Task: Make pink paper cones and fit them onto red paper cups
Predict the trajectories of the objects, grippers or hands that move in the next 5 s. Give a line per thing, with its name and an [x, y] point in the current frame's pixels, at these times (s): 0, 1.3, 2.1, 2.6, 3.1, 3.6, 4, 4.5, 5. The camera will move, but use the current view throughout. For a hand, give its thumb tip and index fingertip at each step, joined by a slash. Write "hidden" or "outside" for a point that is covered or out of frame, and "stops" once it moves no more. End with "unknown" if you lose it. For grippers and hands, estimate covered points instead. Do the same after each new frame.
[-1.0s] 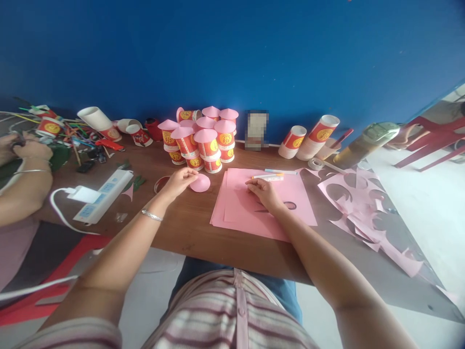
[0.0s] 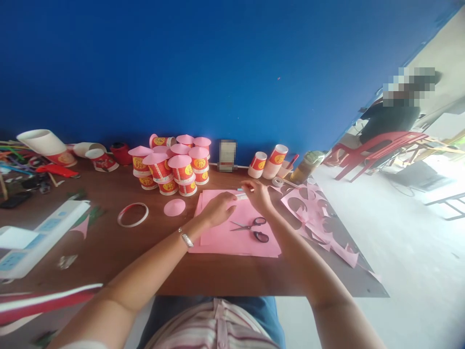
red paper cup: hidden [254, 147] [236, 193] [224, 181] [230, 184] [231, 184] [237, 193] [222, 196] [222, 199]
nested red paper cups: [258, 163] [260, 142] [243, 189] [255, 183] [259, 160] stops
left hand: [234, 206]/[238, 202] [235, 208]/[237, 211] [229, 198]/[227, 204] [218, 189]/[216, 191] [221, 191]/[222, 194] [223, 192]/[223, 194] [224, 190]/[221, 197] [224, 193]/[230, 190] [223, 195]/[228, 191]
right hand: [243, 184]/[240, 183] [262, 139]/[264, 131] [244, 186]/[246, 178] [261, 179]/[267, 171] [260, 155]/[261, 149] [247, 172]/[249, 163] [233, 196]/[238, 180] [238, 195]/[233, 193] [236, 208]/[231, 207]

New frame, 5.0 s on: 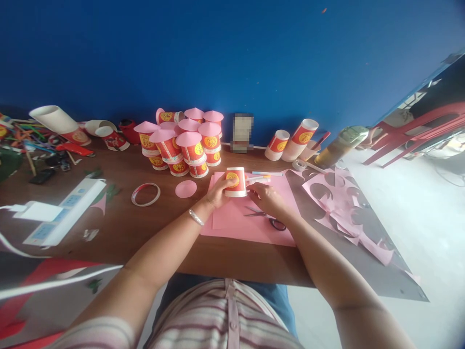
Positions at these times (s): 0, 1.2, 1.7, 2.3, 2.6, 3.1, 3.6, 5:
red paper cup: [235, 182] [249, 194] [252, 188] stops
white and orange marker pen: [260, 179] hidden hidden hidden hidden hidden hidden [265, 164]
left hand: [236, 178]/[242, 174] [246, 203]/[250, 181] [240, 176]/[238, 176] [235, 181]/[232, 173] [232, 178]/[225, 172] [241, 173]/[228, 172] [242, 170]/[229, 174] [253, 173]/[253, 175]
right hand: [250, 192]/[244, 191] [261, 178]/[256, 174] [251, 181]/[251, 178] [253, 180]/[247, 178] [253, 180]/[247, 175] [254, 180]/[247, 175] [254, 176]/[248, 173] [263, 164]/[263, 166]

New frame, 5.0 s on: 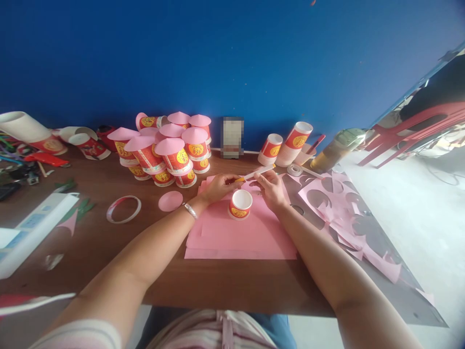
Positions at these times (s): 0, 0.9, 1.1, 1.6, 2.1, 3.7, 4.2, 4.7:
red paper cup: [240, 204] [240, 204] [240, 204] [240, 204] [240, 204] hidden [226, 181] [226, 182]
white and orange marker pen: [256, 174] [256, 176] [260, 175] [270, 173] [266, 177] [252, 210] stops
right hand: [254, 172]/[255, 174] [260, 170]/[252, 173] [262, 170]/[254, 172] [267, 167]/[261, 168] [259, 171]/[255, 172] [236, 202]/[235, 200] [237, 199]/[235, 197] [239, 199]/[237, 201]

